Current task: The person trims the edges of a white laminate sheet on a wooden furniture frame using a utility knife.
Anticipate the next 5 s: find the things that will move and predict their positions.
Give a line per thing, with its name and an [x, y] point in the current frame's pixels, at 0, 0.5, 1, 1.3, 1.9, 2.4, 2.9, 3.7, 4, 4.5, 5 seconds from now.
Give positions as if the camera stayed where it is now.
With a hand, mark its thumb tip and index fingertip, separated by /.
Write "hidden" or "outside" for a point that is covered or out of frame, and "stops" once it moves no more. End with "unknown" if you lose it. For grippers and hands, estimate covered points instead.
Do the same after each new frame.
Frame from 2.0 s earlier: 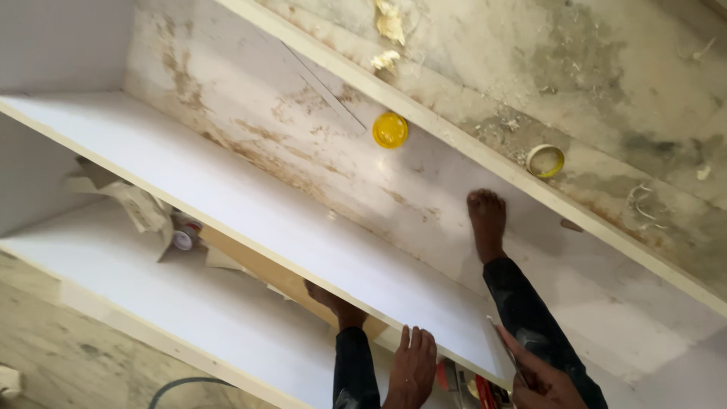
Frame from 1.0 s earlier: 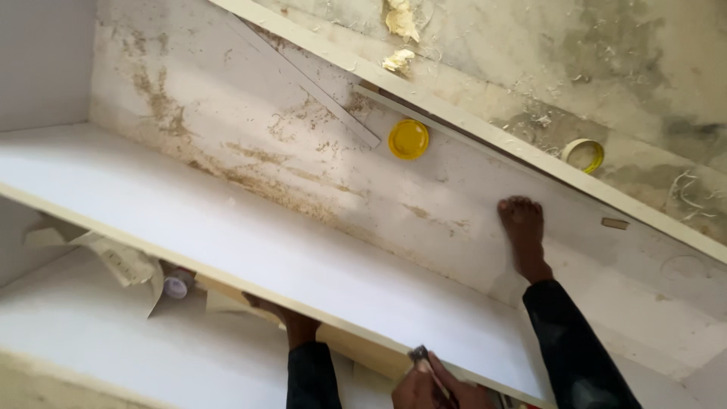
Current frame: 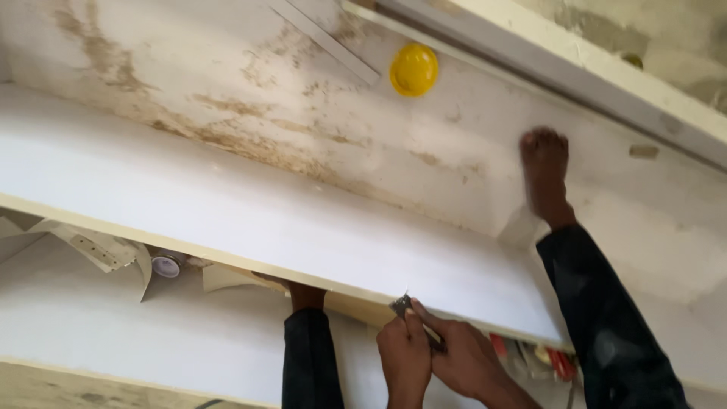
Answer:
metal utility knife: [418, 323] [400, 320] [375, 296] [417, 326] [421, 322] [419, 322] [409, 319] [390, 314] [390, 307] [384, 308] [379, 311]
left hand: [411, 314]/[420, 338] [393, 307]/[401, 337] [368, 288]/[382, 312] [410, 309]/[419, 330] [417, 315]/[430, 338] [414, 314]/[424, 338] [404, 308]/[410, 325] [384, 305]/[399, 329] [385, 299]/[396, 324] [378, 296]/[390, 320] [372, 297]/[385, 322]
right hand: [426, 350]/[418, 314] [409, 342]/[399, 299] [387, 323]/[379, 283] [428, 348]/[417, 306] [434, 343]/[416, 297] [424, 343]/[408, 297] [410, 339]/[398, 294] [393, 334]/[382, 293] [393, 327]/[382, 287] [394, 329]/[377, 285] [384, 328]/[365, 282]

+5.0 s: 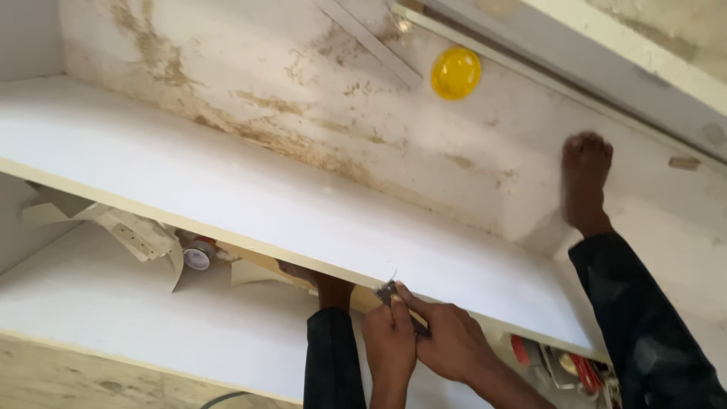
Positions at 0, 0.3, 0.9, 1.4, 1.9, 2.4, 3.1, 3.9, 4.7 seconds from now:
metal utility knife: [404, 310] [405, 308] [399, 307] [386, 302] [367, 280] [358, 276] [337, 271] [324, 267] [301, 255]
left hand: [398, 296]/[410, 322] [399, 295]/[408, 327] [392, 294]/[399, 327] [379, 283]/[387, 296] [361, 269]/[367, 295] [353, 262]/[361, 293] [332, 260]/[343, 285] [317, 258]/[333, 275] [294, 247]/[312, 264]
right hand: [411, 328]/[391, 280] [422, 334]/[397, 283] [409, 335]/[392, 282] [393, 320]/[372, 268] [382, 309]/[371, 274] [370, 302]/[358, 254] [343, 301]/[342, 252] [332, 301]/[327, 249] [308, 288]/[304, 245]

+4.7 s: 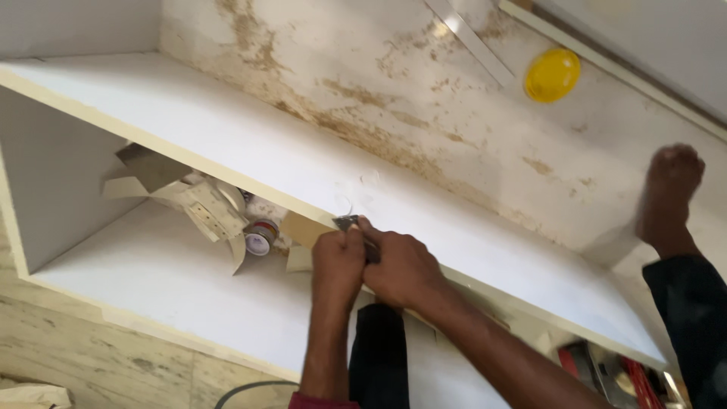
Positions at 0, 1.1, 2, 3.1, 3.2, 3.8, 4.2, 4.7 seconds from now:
metal utility knife: [361, 237] [330, 230] [306, 214] [539, 258] [539, 244] [564, 227] [540, 211] [336, 229]
left hand: [356, 228]/[368, 249] [325, 219]/[333, 240] [300, 205]/[316, 230] [404, 279]/[395, 228] [415, 283]/[402, 232] [377, 267]/[380, 262] [355, 276]/[366, 275] [324, 222]/[334, 245]
right hand: [368, 270]/[363, 229] [337, 265]/[333, 213] [317, 247]/[313, 200] [556, 305]/[526, 240] [559, 291]/[528, 231] [563, 274]/[559, 217] [545, 265]/[546, 203] [333, 253]/[337, 201]

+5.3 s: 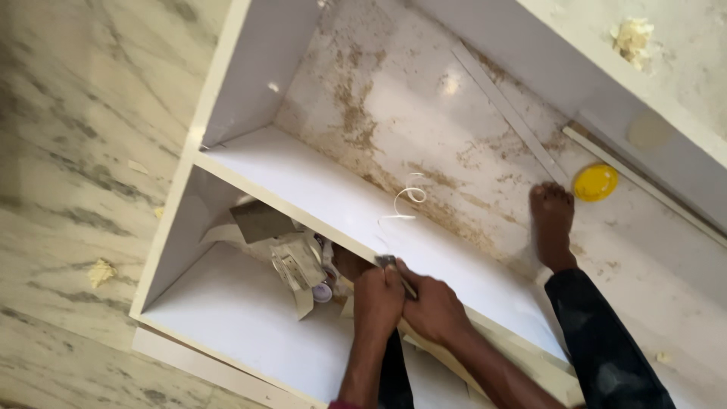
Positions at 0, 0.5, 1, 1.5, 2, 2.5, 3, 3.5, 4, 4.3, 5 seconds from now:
metal utility knife: [398, 276] [382, 270] [365, 249] [350, 232] [338, 231] [327, 231] [314, 224] [297, 209] [287, 206] [283, 192] [274, 196]
left hand: [393, 263]/[392, 284] [375, 259]/[376, 276] [359, 243]/[362, 261] [345, 227]/[352, 248] [332, 224]/[336, 242] [320, 221]/[324, 241] [307, 215]/[309, 234] [292, 198]/[295, 214] [278, 196]/[282, 222] [272, 182]/[278, 206] [266, 184]/[269, 200]
right hand: [394, 293]/[398, 258] [380, 290]/[378, 243] [372, 284]/[369, 245] [357, 263]/[359, 225] [336, 257]/[337, 225] [323, 257]/[336, 230] [317, 251]/[311, 215] [282, 227]/[298, 194] [281, 231]/[290, 195] [279, 217]/[287, 186] [272, 221]/[280, 197]

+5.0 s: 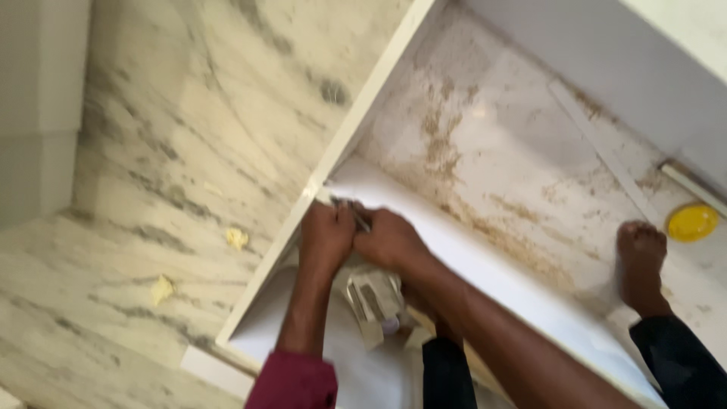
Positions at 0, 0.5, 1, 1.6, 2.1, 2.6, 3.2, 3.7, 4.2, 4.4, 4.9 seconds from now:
metal utility knife: [356, 216] [345, 202] [338, 187] [544, 357] [549, 397] [550, 398] [552, 391] [598, 391] [627, 367] [641, 383] [664, 384]
thin curly white laminate trimming: hidden hidden hidden hidden [378, 153] [371, 176] [362, 115] [386, 91] stops
left hand: [350, 203]/[349, 219] [337, 194]/[340, 215] [329, 182]/[333, 208] [324, 193]/[324, 196] [310, 184]/[315, 184] [313, 194]/[310, 192] [319, 153]/[331, 139] [355, 220]/[340, 203] [543, 385]/[528, 335] [560, 389]/[545, 348] [634, 403]/[618, 375]
right hand: [356, 241]/[358, 217] [351, 228]/[349, 201] [348, 214]/[343, 187] [604, 260]/[595, 236] [630, 240]/[630, 227] [633, 239]/[633, 229] [629, 242]/[628, 232] [639, 251]/[635, 233] [656, 408]/[621, 346] outside/[630, 355] outside/[652, 363]

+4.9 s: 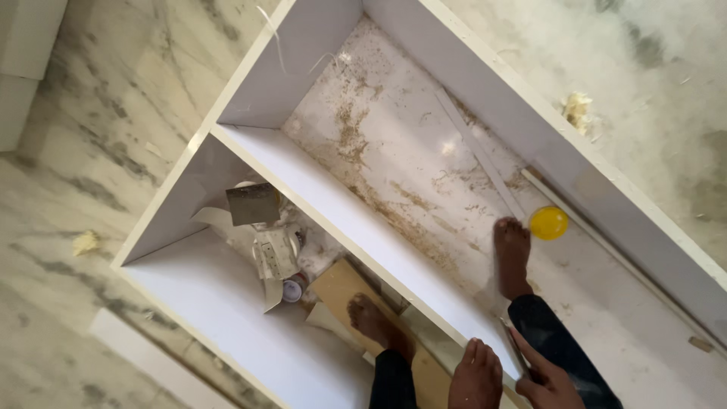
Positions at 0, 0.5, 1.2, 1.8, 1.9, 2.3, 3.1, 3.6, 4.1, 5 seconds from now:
metal utility knife: [518, 351] [568, 361] outside [510, 400] [502, 383] [483, 366] [455, 337] [433, 313] [418, 299] [380, 259]
left hand: [497, 370]/[491, 348] [513, 375]/[501, 353] [521, 392]/[513, 390] [499, 376]/[499, 387] [499, 373]/[500, 386] [485, 364]/[490, 381] [454, 330]/[459, 345] [431, 314]/[434, 336] [415, 295]/[419, 318] [375, 255]/[380, 271]
right hand: [520, 382]/[513, 334] [576, 385]/[567, 338] outside/[530, 386] [516, 401]/[501, 376] [516, 391]/[501, 365] [494, 377]/[482, 347] [460, 350]/[451, 317] [439, 331]/[431, 301] [419, 312]/[413, 284] [379, 278]/[378, 260]

